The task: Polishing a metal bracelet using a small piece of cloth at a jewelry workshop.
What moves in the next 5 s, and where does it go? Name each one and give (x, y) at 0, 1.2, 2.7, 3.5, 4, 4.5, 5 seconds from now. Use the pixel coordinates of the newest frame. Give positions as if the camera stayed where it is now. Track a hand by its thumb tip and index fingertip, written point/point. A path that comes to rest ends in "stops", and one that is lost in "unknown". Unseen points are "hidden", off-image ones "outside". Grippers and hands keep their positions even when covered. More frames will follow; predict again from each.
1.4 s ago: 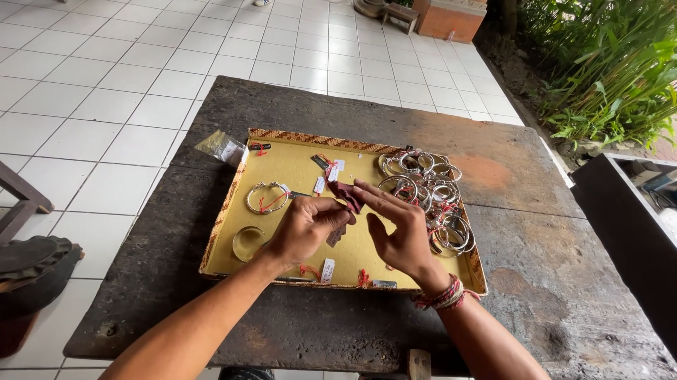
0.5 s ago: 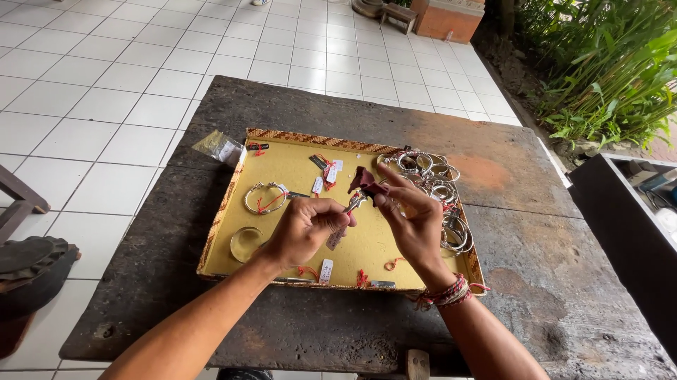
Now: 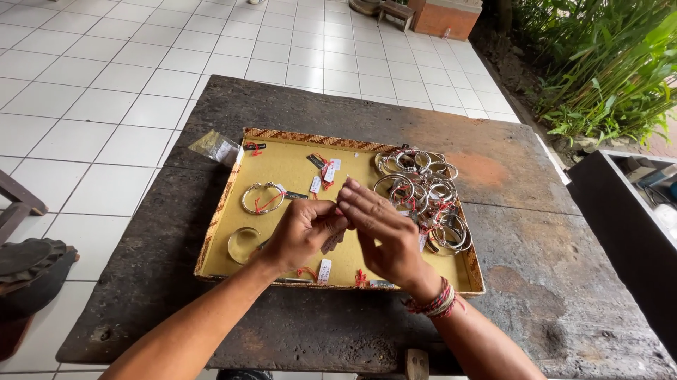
silver bracelet with tags: (341, 212) (347, 212) (358, 204) (357, 201) (356, 207) (353, 209) (345, 210)
small maroon polishing cloth: (343, 206) (351, 193) (368, 198) (364, 203) (363, 198) (357, 198) (348, 198)
left hand: (347, 217)/(346, 232) (354, 217)/(352, 233) (350, 216)/(349, 202) (349, 218)/(354, 231) stops
right hand: (354, 217)/(333, 206) (370, 209)/(348, 200) (370, 204)/(367, 183) (367, 201)/(363, 183) (370, 204)/(365, 184) (368, 206)/(354, 186) (367, 214)/(342, 198)

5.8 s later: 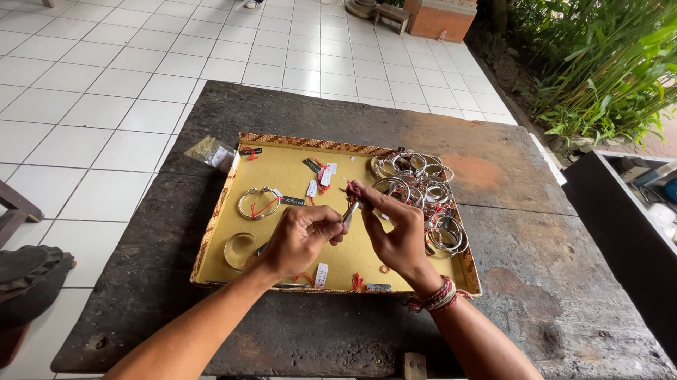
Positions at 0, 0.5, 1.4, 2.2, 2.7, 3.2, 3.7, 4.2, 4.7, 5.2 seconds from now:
small maroon polishing cloth: (353, 194) (347, 204) (356, 202) (365, 195) (370, 193) (377, 196) (368, 187) (363, 205) (369, 203) (362, 214)
left hand: (342, 221)/(345, 237) (344, 218)/(344, 232) (355, 231)/(349, 249) (344, 217)/(342, 234) stops
right hand: (366, 210)/(355, 187) (357, 208)/(344, 202) (363, 202)/(355, 192) (379, 187)/(373, 176) (383, 183)/(374, 177) (384, 178)/(375, 172) (405, 178)/(372, 177) (370, 201)/(374, 176) (376, 205)/(380, 177) (373, 195)/(366, 188)

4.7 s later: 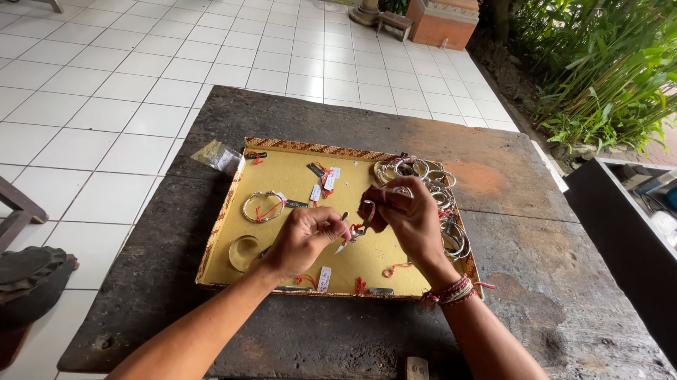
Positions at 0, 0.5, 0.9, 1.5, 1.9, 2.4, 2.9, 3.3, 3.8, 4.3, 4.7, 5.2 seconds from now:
small maroon polishing cloth: (373, 207) (366, 218) (365, 221) (368, 223) (367, 215) (360, 214) (361, 213) (358, 214) (360, 212) (361, 210) (384, 194) (353, 208)
left hand: (352, 221)/(350, 238) (349, 220)/(350, 235) (351, 223)/(351, 237) (351, 225)/(356, 235) (355, 230)/(362, 235) (355, 228)/(361, 233) (352, 225)/(358, 235) (354, 227)/(358, 235) (363, 237)/(366, 232) (360, 237)/(363, 234) (349, 224)/(357, 232) (353, 230)/(354, 239)
right hand: (380, 209)/(384, 181) (377, 199)/(370, 192) (364, 215)/(365, 197) (366, 209)/(364, 199) (378, 205)/(374, 194) (373, 205)/(371, 198) (370, 207)/(365, 202) (372, 209)/(366, 205) (376, 207)/(381, 208) (376, 205)/(373, 197) (399, 192)/(392, 179) (373, 214)/(347, 205)

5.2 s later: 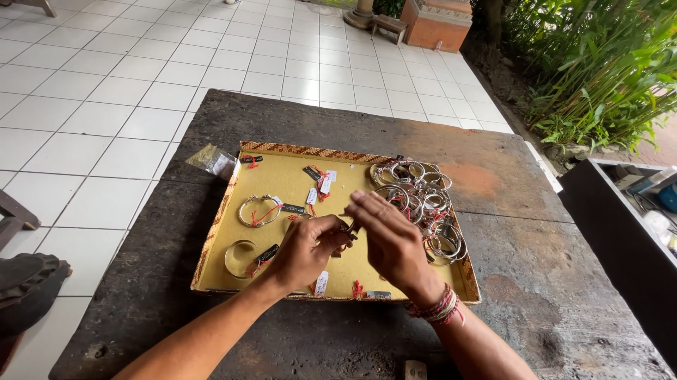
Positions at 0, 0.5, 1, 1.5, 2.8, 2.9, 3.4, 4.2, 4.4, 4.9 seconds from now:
silver bracelet with tags: (351, 227) (342, 230) (356, 213) (355, 214) (359, 220) (357, 218) (352, 218) (346, 226) (356, 215) (345, 206)
small maroon polishing cloth: (350, 212) (360, 210) (369, 207) (354, 221) (355, 233) (358, 234) (372, 207) (345, 205) (366, 204) (354, 207)
left hand: (350, 234)/(351, 243) (345, 232)/(351, 242) (347, 225)/(353, 232) (350, 225)/(357, 232) (351, 233)/(356, 239) (350, 233)/(354, 238) (347, 231)/(351, 236) (348, 228)/(352, 235) (345, 231)/(350, 234) (340, 221)/(346, 224)
right hand: (369, 218)/(344, 209) (358, 224)/(333, 222) (384, 200)/(376, 184) (363, 213)/(359, 206) (350, 216)/(356, 217) (351, 216)/(357, 216) (387, 195)/(384, 192) (359, 217)/(340, 221) (379, 200)/(373, 189) (379, 210)/(372, 202)

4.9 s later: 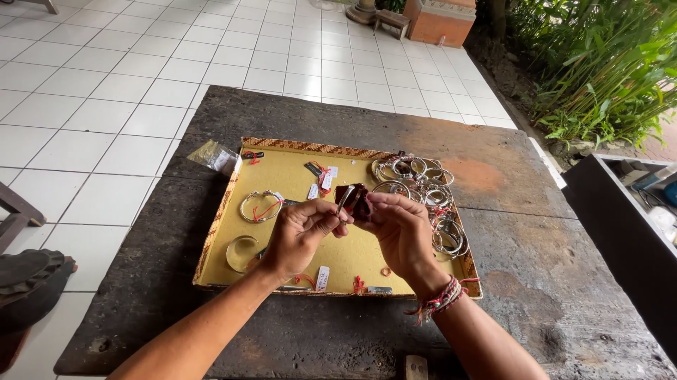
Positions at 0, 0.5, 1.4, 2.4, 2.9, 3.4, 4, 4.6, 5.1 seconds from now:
silver bracelet with tags: (345, 201) (355, 211) (360, 214) (338, 217) (347, 215) (350, 212) (349, 211) (342, 222) (344, 221)
small maroon polishing cloth: (354, 202) (356, 208) (364, 213) (352, 205) (353, 211) (367, 194) (382, 218) (349, 226) (348, 221)
left hand: (341, 215)/(347, 218) (351, 225)/(357, 228) (353, 231)/(354, 237) (350, 222)/(354, 222) (347, 222)/(353, 224) (344, 220)/(349, 223) (343, 219)/(348, 221) (352, 227)/(359, 229) (352, 228)/(356, 234)
right hand: (379, 205)/(373, 197) (358, 207)/(361, 204) (358, 209)/(361, 205) (347, 224)/(338, 222) (364, 207)/(357, 204) (375, 204)/(372, 203) (381, 203)/(383, 185) (355, 221)/(352, 214) (356, 215)/(349, 222)

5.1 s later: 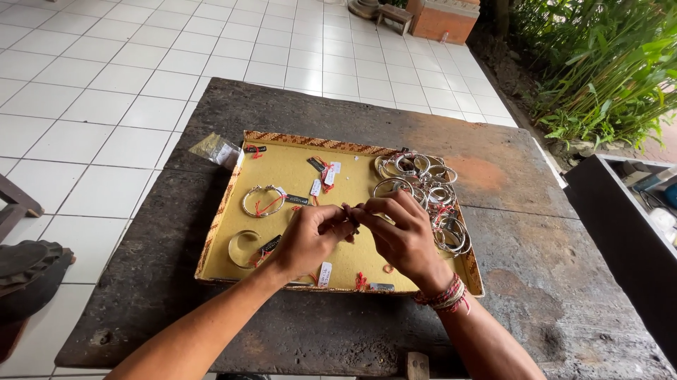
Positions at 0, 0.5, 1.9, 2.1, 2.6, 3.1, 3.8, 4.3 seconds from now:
silver bracelet with tags: (348, 216) (356, 219) (367, 214) (361, 203) (350, 205) hidden hidden (359, 206)
small maroon polishing cloth: (353, 216) (358, 207) (369, 202) (378, 204) (358, 195) (339, 207) (338, 209) (371, 194)
left hand: (356, 224)/(360, 230) (355, 225)/(357, 232) (363, 234)/(366, 239) (348, 220)/(351, 229) (345, 214)/(349, 227) stops
right hand: (362, 210)/(354, 217) (368, 201)/(364, 204) (383, 200)/(375, 194) (390, 193)/(384, 186) (377, 211)/(353, 188) (373, 218)/(338, 199) (373, 218)/(339, 204) (377, 203)/(366, 188)

